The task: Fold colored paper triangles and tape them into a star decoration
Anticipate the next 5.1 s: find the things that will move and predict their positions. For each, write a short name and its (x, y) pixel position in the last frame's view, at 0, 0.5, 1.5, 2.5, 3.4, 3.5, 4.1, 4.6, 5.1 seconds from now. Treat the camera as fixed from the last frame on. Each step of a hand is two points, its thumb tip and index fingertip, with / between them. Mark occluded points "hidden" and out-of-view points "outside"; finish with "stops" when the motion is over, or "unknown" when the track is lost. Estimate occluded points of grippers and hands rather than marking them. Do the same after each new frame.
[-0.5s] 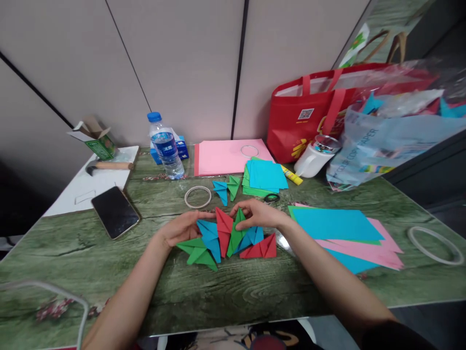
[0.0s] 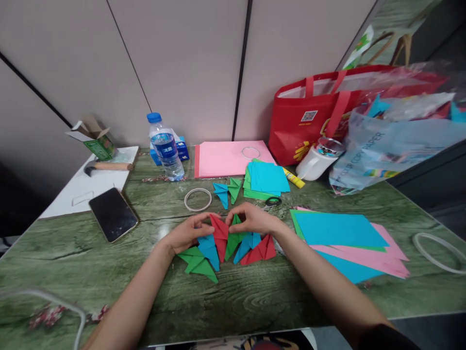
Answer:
taped chain of green, blue and red folded paper triangles: (226, 242) (226, 251) stops
left hand: (217, 231)/(223, 217) (220, 233)/(220, 229) (219, 233)/(221, 235) (214, 233)/(214, 237) (217, 232)/(212, 236) (216, 231)/(211, 236) (215, 230)/(213, 233) (217, 233)/(217, 232) (219, 233)/(218, 233)
right hand: (229, 232)/(226, 229) (227, 237)/(225, 237) (233, 240)/(227, 232) (232, 242)/(221, 237) (231, 244)/(220, 243) (231, 244)/(220, 243) (231, 243)/(221, 242) (232, 239)/(224, 236) (235, 239)/(229, 236)

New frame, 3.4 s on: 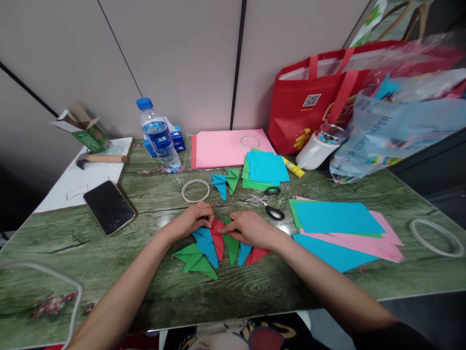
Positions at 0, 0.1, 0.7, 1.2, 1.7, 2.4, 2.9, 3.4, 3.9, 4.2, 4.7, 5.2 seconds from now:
left hand: (214, 223)/(209, 227) (214, 223)/(209, 227) (213, 221)/(210, 224) (214, 224)/(215, 223) (217, 224)/(215, 224) (219, 220)/(220, 223) (223, 227)/(219, 227) (223, 227)/(221, 228) (223, 226)/(223, 227) (224, 228)/(224, 227) (225, 227)/(222, 228) (216, 236)/(222, 232)
right hand: (229, 234)/(218, 234) (229, 234)/(218, 234) (229, 233)/(219, 233) (230, 230)/(221, 227) (233, 230)/(227, 226) (232, 228)/(228, 228) (231, 234)/(227, 229) (229, 238)/(226, 230) (230, 243)/(227, 231) (230, 242)/(227, 233) (231, 246)/(226, 231) (237, 264)/(224, 247)

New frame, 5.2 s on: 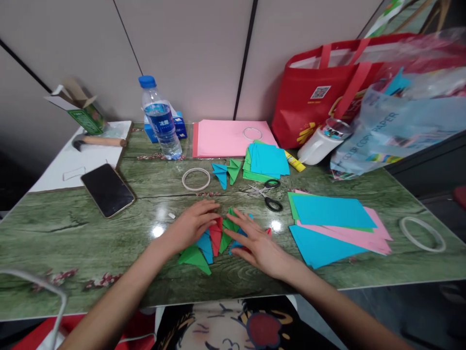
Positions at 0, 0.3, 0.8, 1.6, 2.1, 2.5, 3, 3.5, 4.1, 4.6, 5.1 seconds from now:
taped chain of green, blue and red folded paper triangles: (221, 237) (221, 237) (222, 237) (222, 238) (223, 238) (224, 236) (229, 235) (230, 236) (231, 238) (224, 237) (225, 237)
left hand: (215, 223)/(221, 219) (209, 231)/(219, 225) (211, 231)/(222, 222) (210, 236)/(223, 225) (210, 233)/(224, 219) (211, 231)/(221, 223) (227, 237)/(233, 232) (233, 234)/(231, 236) (230, 233)/(237, 222) (227, 233)/(233, 231) (226, 230)/(231, 232)
right hand: (234, 250)/(222, 233) (232, 253)/(217, 237) (233, 253)/(222, 236) (233, 253)/(221, 237) (235, 253)/(224, 235) (240, 245)/(232, 232) (246, 241)/(246, 218) (245, 230)/(247, 205) (238, 227)/(241, 221) (242, 220)/(239, 219) (250, 219)/(244, 215)

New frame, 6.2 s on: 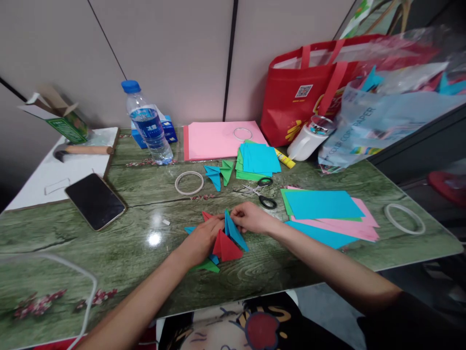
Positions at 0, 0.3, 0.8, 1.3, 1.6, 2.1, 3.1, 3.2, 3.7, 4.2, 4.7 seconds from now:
taped chain of green, blue and red folded paper triangles: (222, 240) (222, 240) (223, 241) (222, 241) (223, 241) (222, 241) (231, 232) (231, 232) (230, 231) (232, 229) (234, 233)
right hand: (234, 223)/(234, 227) (234, 222)/(236, 228) (228, 221)/(236, 226) (225, 220)/(236, 224) (226, 218)/(235, 224) (226, 219)/(235, 222) (259, 225)/(262, 202) (255, 228)/(250, 210) (247, 218)/(253, 195) (254, 216)/(261, 201) (259, 227)/(257, 216)

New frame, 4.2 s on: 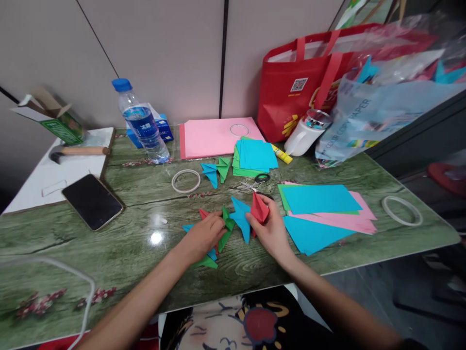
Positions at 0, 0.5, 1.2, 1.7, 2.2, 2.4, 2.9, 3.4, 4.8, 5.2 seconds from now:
left hand: (226, 232)/(225, 232) (224, 229)/(229, 221) (224, 229)/(230, 224) (219, 229)/(234, 220) (220, 230)/(234, 222) (219, 230)/(234, 221) (221, 230)/(236, 222) (224, 232)/(235, 222) (233, 244)/(235, 225) (233, 244)/(235, 225)
right hand: (250, 213)/(257, 197) (255, 223)/(253, 212) (244, 229)/(229, 223) (245, 234)/(238, 223) (243, 231)/(242, 223) (243, 228)/(242, 221) (239, 227)/(239, 220) (246, 248)/(240, 221) (241, 225)/(241, 219) (242, 225)/(245, 200)

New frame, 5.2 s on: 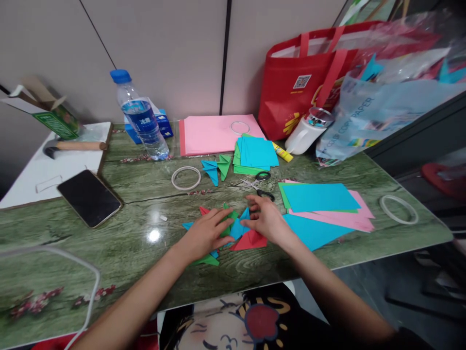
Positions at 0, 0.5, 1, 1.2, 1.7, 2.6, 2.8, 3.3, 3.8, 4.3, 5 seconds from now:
left hand: (234, 241)/(235, 223) (232, 235)/(235, 222) (228, 230)/(235, 220) (228, 230)/(236, 220) (228, 229)/(236, 220) (229, 230)/(234, 219) (229, 230)/(234, 219) (229, 230)/(235, 220) (230, 231)/(236, 220) (230, 231)/(234, 222) (224, 225)/(231, 217)
right hand: (242, 222)/(245, 198) (242, 223)/(241, 208) (242, 222)/(239, 207) (240, 223)/(240, 215) (240, 224)/(237, 216) (237, 223)/(234, 223) (238, 223)/(234, 225) (239, 224)/(233, 224) (239, 223)/(234, 225) (241, 224)/(240, 204) (247, 255)/(232, 249)

